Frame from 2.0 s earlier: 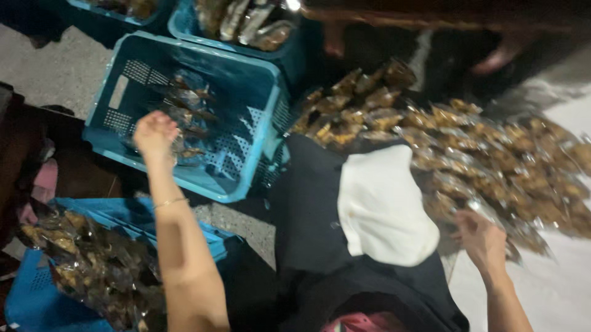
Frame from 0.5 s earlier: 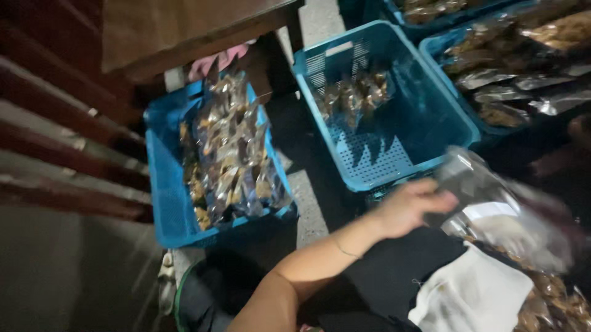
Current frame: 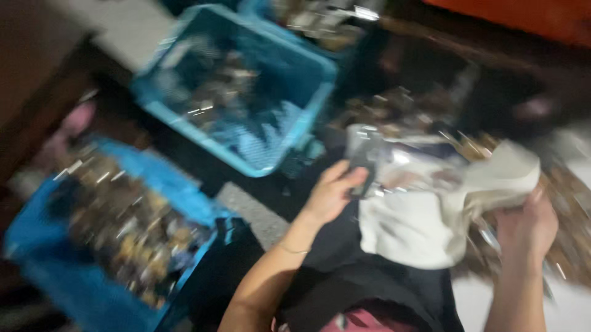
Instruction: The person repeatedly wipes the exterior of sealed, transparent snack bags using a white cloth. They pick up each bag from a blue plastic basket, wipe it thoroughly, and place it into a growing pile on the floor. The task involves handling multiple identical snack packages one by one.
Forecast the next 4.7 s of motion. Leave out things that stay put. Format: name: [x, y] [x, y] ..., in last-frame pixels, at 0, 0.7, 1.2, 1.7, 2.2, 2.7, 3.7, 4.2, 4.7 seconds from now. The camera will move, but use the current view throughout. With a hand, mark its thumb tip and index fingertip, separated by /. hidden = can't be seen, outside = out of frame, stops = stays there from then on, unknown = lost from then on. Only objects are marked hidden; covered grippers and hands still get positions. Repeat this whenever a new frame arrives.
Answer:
white cloth: [443, 207] [412, 183] [456, 196] [410, 201] [425, 180] [445, 194] [458, 193] [424, 209] [426, 213]
clear silver-backed snack bag: [406, 166] [386, 171] [398, 166] [405, 165] [379, 179] [418, 163] [407, 171] [398, 172] [376, 175]
left hand: [360, 173]/[365, 167] [356, 172]/[361, 164] [359, 169]/[365, 169] [363, 174]/[370, 166] [359, 178]/[369, 174] [367, 188]/[371, 179] [352, 191]/[368, 185] [345, 179]/[359, 170] [355, 126]/[362, 122]
right hand: [549, 187]/[529, 165] [380, 171]/[390, 146] [455, 203]/[439, 192] [392, 218]/[392, 201] [373, 185]/[381, 158] [532, 184]/[515, 166] [483, 194]/[465, 186] [439, 143]/[436, 145] [465, 185]/[447, 186]

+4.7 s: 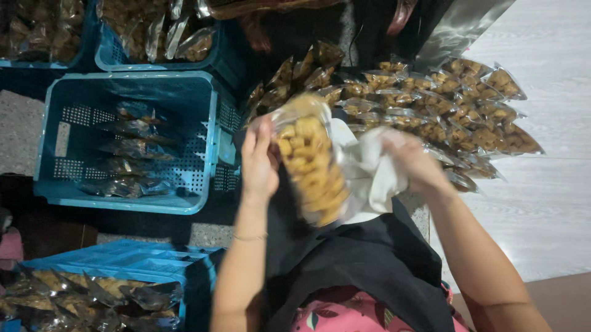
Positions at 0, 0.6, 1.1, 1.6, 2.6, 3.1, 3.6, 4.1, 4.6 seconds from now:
white cloth: [371, 171] [353, 177] [357, 170] [368, 169] [358, 182] [358, 180] [358, 168] [348, 155] [348, 155]
clear silver-backed snack bag: [309, 161] [305, 171] [307, 167] [315, 164] [309, 174] [309, 167] [308, 186] [411, 47] [397, 15]
left hand: [265, 129]/[271, 121] [320, 123]/[319, 116] [318, 117]/[318, 112] [341, 122]/[332, 120] [323, 119]/[321, 118] [321, 117]/[319, 116] [323, 148]/[324, 142] [371, 44]/[387, 29] [303, 47]/[301, 32]
right hand: [385, 131]/[375, 137] [353, 146]/[351, 139] [372, 160]/[368, 156] [386, 136]/[376, 121] [333, 128]/[333, 123] [358, 154]/[361, 147] [370, 181]/[372, 153] [452, 43]/[439, 20] [417, 32]/[418, 11]

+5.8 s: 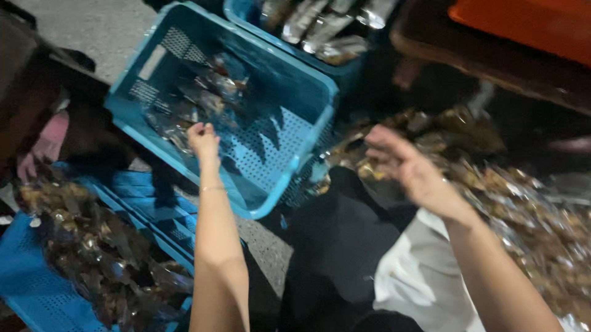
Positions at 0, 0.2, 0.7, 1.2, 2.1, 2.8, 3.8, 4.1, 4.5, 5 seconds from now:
white cloth: [420, 272] [420, 272] [420, 272] [420, 272] [436, 280] outside [550, 297] [517, 300] outside [522, 301]
clear silver-backed snack bag: [189, 115] [189, 115] [198, 113] [395, 218] [413, 225] [442, 237] [412, 245] [450, 227] [457, 251] [441, 248]
left hand: [209, 123]/[202, 122] [210, 105]/[203, 112] [217, 113]/[213, 112] [323, 209]/[326, 202] [335, 216]/[343, 205] [362, 228]/[368, 215] [382, 229]/[386, 221] [375, 226]/[384, 212] [392, 230]/[397, 230] [383, 232]/[388, 234]
right hand: [410, 168]/[380, 132] [355, 160]/[337, 138] [353, 157]/[334, 147] [496, 240]/[503, 242] [460, 236]/[428, 232] outside [441, 252]/[442, 243] [414, 276]/[415, 253] outside [477, 215]/[480, 200]

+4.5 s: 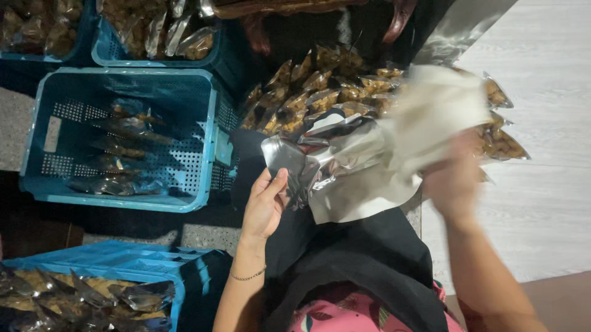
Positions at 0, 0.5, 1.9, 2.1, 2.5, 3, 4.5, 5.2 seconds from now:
white cloth: [402, 148] [347, 168] [348, 140] [340, 144] [350, 170] [352, 165] [357, 186] [350, 185]
clear silver-backed snack bag: [314, 159] [305, 164] [307, 189] [301, 180] [298, 150] [300, 188] [305, 183] [302, 174]
left hand: [282, 172]/[286, 170] [278, 177]/[284, 177] [280, 206]/[289, 191] [274, 198]/[280, 184] [259, 178]/[255, 149] [316, 130]/[320, 128] [317, 140]/[315, 135] [306, 129]/[303, 124]
right hand: [460, 138]/[438, 114] [351, 127]/[348, 115] [321, 174]/[317, 155] [309, 141]/[310, 135] [348, 118]/[350, 123] [366, 137]/[356, 128] [355, 180]/[358, 174] [360, 178]/[359, 171]

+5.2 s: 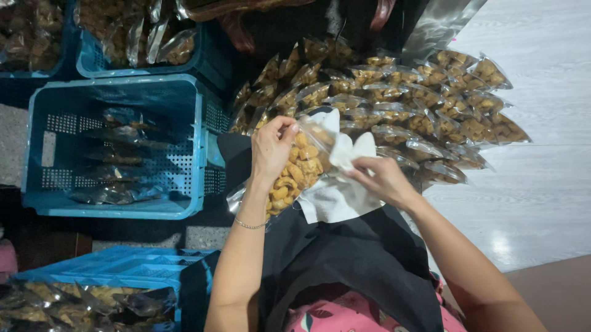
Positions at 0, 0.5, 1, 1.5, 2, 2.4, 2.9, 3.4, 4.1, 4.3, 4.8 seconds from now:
white cloth: [342, 180] [360, 176] [339, 185] [342, 186] [347, 184] [343, 173] [333, 159] [333, 159] [337, 168] [345, 161] [313, 186]
clear silver-backed snack bag: [294, 171] [297, 172] [292, 182] [294, 182] [291, 173] [290, 178] [517, 116] [494, 139] hidden hidden hidden
left hand: [295, 126]/[293, 121] [320, 131]/[311, 128] [318, 139]/[312, 121] [305, 131]/[304, 128] [300, 121]/[299, 121] [293, 128]/[291, 126] [482, 114]/[530, 93] [465, 91]/[475, 78] [309, 168]/[291, 178] [325, 131]/[314, 128] [241, 206]/[232, 200]
right hand: [350, 173]/[350, 166] [383, 132]/[368, 129] [328, 147]/[324, 133] [314, 141]/[312, 132] [339, 163]/[345, 159] [351, 183]/[363, 153] [549, 126]/[549, 103] [516, 145]/[517, 139] [380, 178]/[378, 190] [368, 175]/[361, 178] [435, 134]/[416, 132]

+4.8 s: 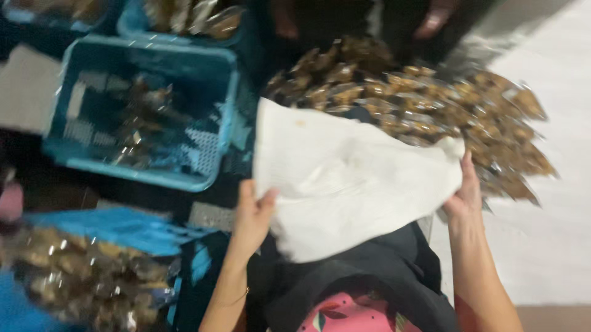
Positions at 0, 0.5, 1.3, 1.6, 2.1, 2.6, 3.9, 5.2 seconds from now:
white cloth: [346, 180] [361, 163] [309, 156] [325, 182] [414, 202] [359, 187] [358, 185] [360, 169]
clear silver-backed snack bag: hidden [132, 124] [151, 126] [149, 131] [319, 162] [305, 174] [329, 157] [308, 173]
left hand: [269, 188]/[260, 181] [134, 123]/[131, 125] [158, 122]/[160, 125] [127, 158]/[129, 152] [272, 184]/[269, 183] [294, 185]/[299, 174] [294, 173]/[299, 165] [278, 229]/[288, 216]
right hand: [467, 153]/[447, 148] [415, 155]/[415, 142] [305, 210]/[312, 163] [299, 203]/[302, 175] [509, 181]/[480, 134] [334, 159]/[338, 144] [321, 177]/[324, 151] [355, 104]/[349, 112]

